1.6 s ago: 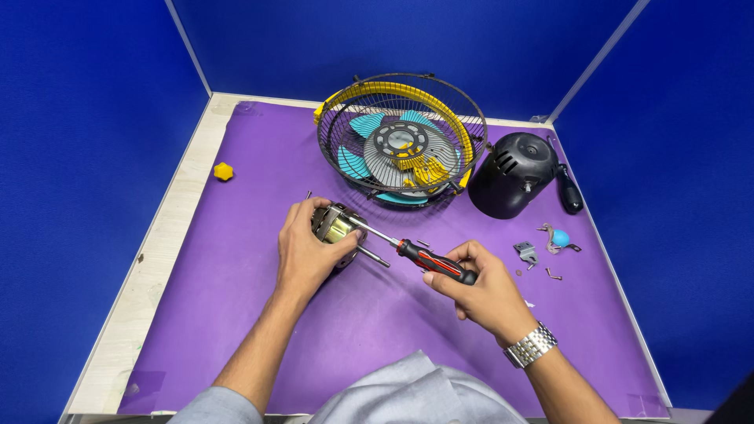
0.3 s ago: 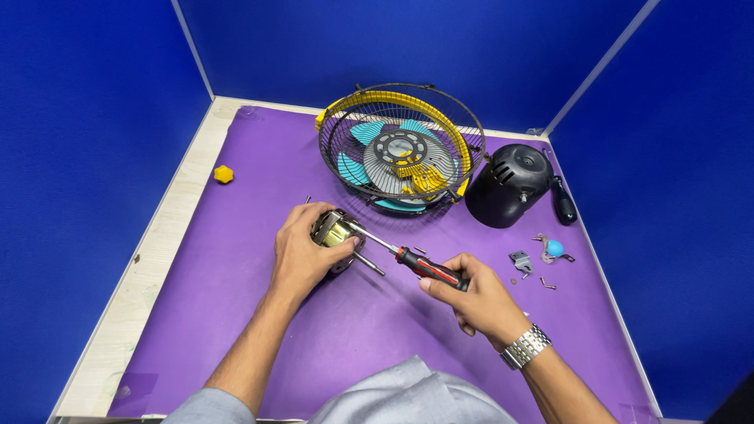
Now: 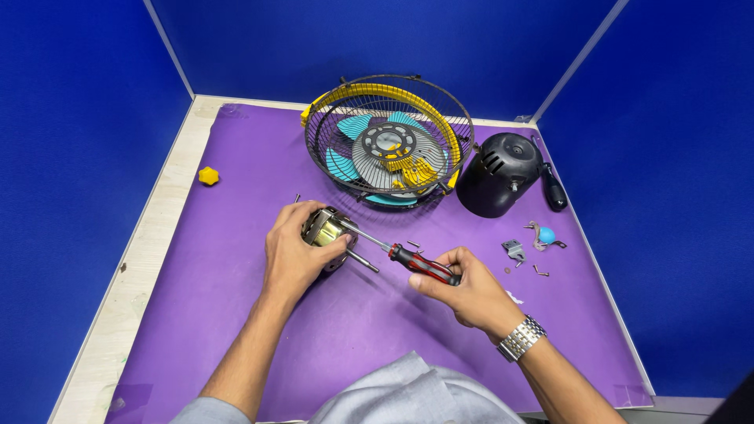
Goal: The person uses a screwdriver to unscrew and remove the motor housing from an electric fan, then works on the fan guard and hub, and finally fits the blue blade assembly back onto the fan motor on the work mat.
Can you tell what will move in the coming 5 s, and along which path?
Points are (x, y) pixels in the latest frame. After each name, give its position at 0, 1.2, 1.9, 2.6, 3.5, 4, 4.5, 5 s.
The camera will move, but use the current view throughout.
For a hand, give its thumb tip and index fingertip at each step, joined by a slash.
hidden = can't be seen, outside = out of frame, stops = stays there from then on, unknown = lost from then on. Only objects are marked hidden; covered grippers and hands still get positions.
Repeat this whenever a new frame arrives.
right hand: (419, 277)/(438, 274) (418, 278)/(436, 260) (432, 266)/(436, 255) (440, 246)/(433, 264) (436, 265)/(448, 254) (442, 254)/(445, 264) (442, 251)/(444, 276) (431, 270)/(443, 265)

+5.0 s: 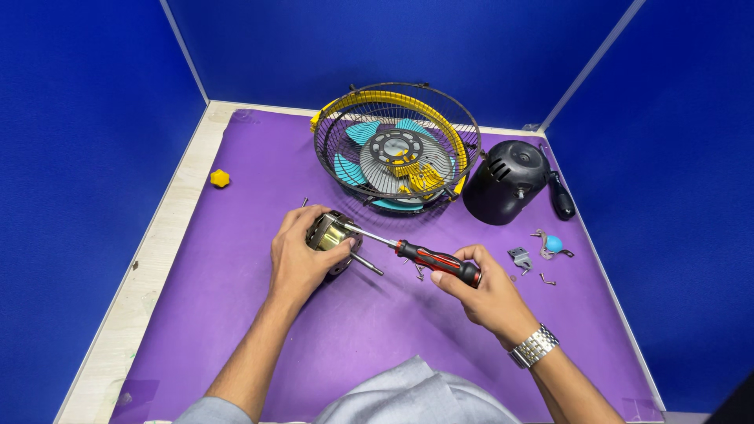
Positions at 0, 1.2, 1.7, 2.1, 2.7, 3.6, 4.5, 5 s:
red and black screwdriver: (413, 252) (405, 260) (401, 262) (399, 263) (398, 267) (390, 275) (389, 276) (384, 280)
left hand: (350, 243)/(328, 213) (348, 246)/(326, 212) (348, 245)/(326, 212) (347, 246)/(326, 211) (345, 246)/(323, 211) (342, 254)/(320, 219) (339, 255)/(315, 217) (339, 254)/(314, 220)
right hand: (438, 275)/(451, 270) (416, 277)/(427, 275) (409, 284)/(428, 279) (407, 279)/(422, 278) (416, 261)/(407, 287) (391, 294)/(402, 271) (394, 292)/(406, 280) (395, 288)/(389, 284)

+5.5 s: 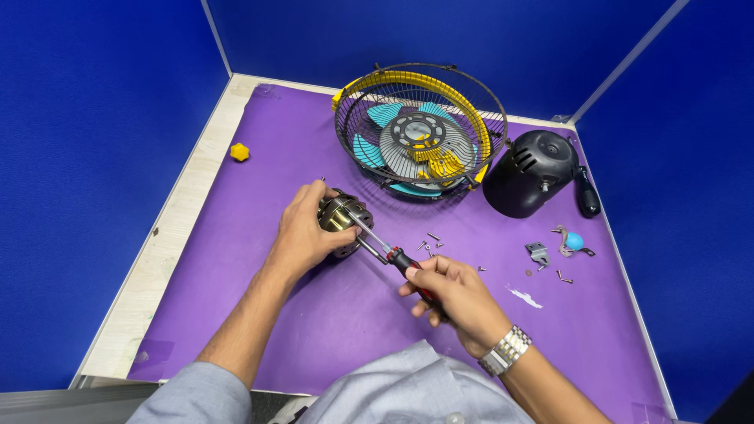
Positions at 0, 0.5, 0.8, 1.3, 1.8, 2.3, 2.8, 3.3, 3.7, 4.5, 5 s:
red and black screwdriver: (402, 261) (397, 261) (399, 263) (397, 256) (395, 255) (389, 254) (389, 260) (444, 256) (505, 265) (500, 270) (500, 270)
metal fan motor: (343, 219) (344, 221) (343, 218) (341, 218) (340, 216) (339, 214) (342, 215) (344, 224) (387, 244) (404, 257) (410, 260)
left hand: (355, 231)/(332, 197) (358, 229)/(330, 196) (358, 225)/(328, 198) (354, 227)/(326, 199) (353, 226)/(321, 197) (361, 222)/(324, 196) (361, 223)/(323, 196) (350, 203)/(315, 202) (372, 208)/(358, 227) (391, 222)/(382, 236) (401, 227)/(389, 240)
right hand: (413, 271)/(413, 279) (404, 268)/(403, 259) (419, 260)/(411, 275) (404, 273)/(412, 273) (414, 253)/(400, 274) (396, 262)/(395, 274) (407, 255)/(388, 270) (461, 266)/(447, 272) (508, 286)/(518, 269) (405, 292)/(437, 228) (410, 295)/(448, 229)

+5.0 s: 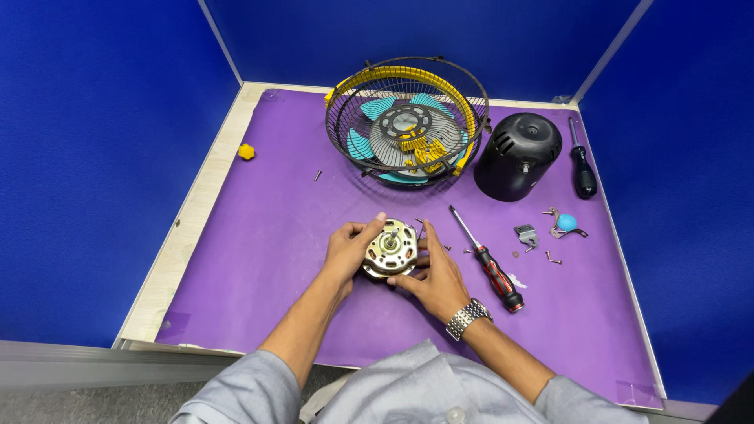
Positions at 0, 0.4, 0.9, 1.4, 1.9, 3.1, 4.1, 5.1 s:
black wire fan guard with open hub: (405, 121) (405, 121) (405, 121) (405, 121) (400, 119) (390, 131) (391, 201) (384, 241)
left hand: (381, 217)/(375, 230) (379, 212)/(379, 229) (366, 227)/(374, 219) (372, 239)/(370, 221) (368, 239)/(367, 219) (312, 195)/(322, 180) (287, 176)/(314, 171) (303, 225)/(330, 220)
right hand: (391, 283)/(429, 218) (387, 283)/(409, 218) (386, 276)/(410, 216) (411, 277)/(429, 225) (426, 159)/(418, 175) (448, 203)/(436, 201) (481, 215)/(463, 207) (467, 261)/(455, 248)

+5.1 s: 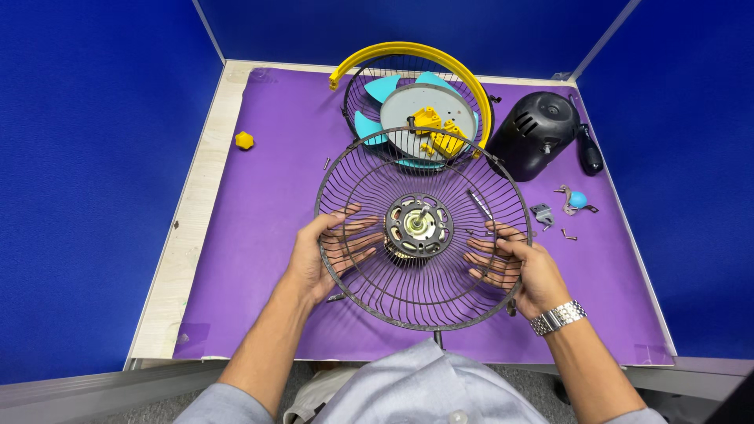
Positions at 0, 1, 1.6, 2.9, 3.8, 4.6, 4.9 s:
left hand: (338, 214)/(360, 207) (341, 226)/(356, 214) (323, 230)/(340, 215) (294, 221)/(369, 217) (349, 199)/(372, 203) (332, 222)/(350, 213) (336, 214)/(354, 205)
right hand: (504, 240)/(489, 228) (502, 232)/(489, 225) (493, 226)/(480, 216) (497, 210)/(452, 215) (525, 207)/(495, 212) (513, 222)/(486, 221) (513, 220)/(487, 218)

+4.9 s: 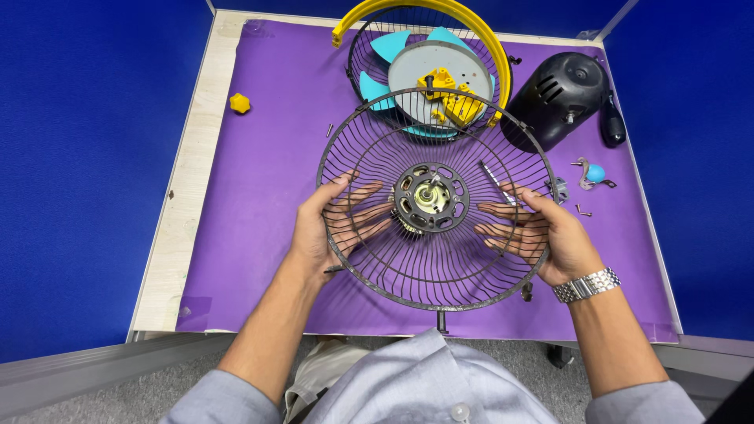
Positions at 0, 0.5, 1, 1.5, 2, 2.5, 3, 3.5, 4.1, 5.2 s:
black wire fan guard with open hub: (431, 197) (430, 199) (429, 198) (431, 191) (425, 194) (430, 204) (441, 186) (447, 188) (441, 192) (428, 184)
left hand: (339, 179)/(358, 171) (342, 184)/(357, 172) (352, 194)/(354, 178) (360, 204)/(352, 181) (350, 199)/(346, 179) (349, 210)/(349, 186) (331, 179)/(359, 166) (434, 241)/(414, 169) (441, 240)/(426, 168) (427, 237)/(409, 173)
right hand: (529, 192)/(500, 189) (527, 196)/(500, 190) (526, 187)/(504, 182) (528, 165)/(503, 168) (524, 175)/(499, 173) (530, 203)/(513, 183) (542, 202)/(526, 182) (547, 208)/(531, 188) (538, 210)/(522, 190) (530, 195)/(510, 176)

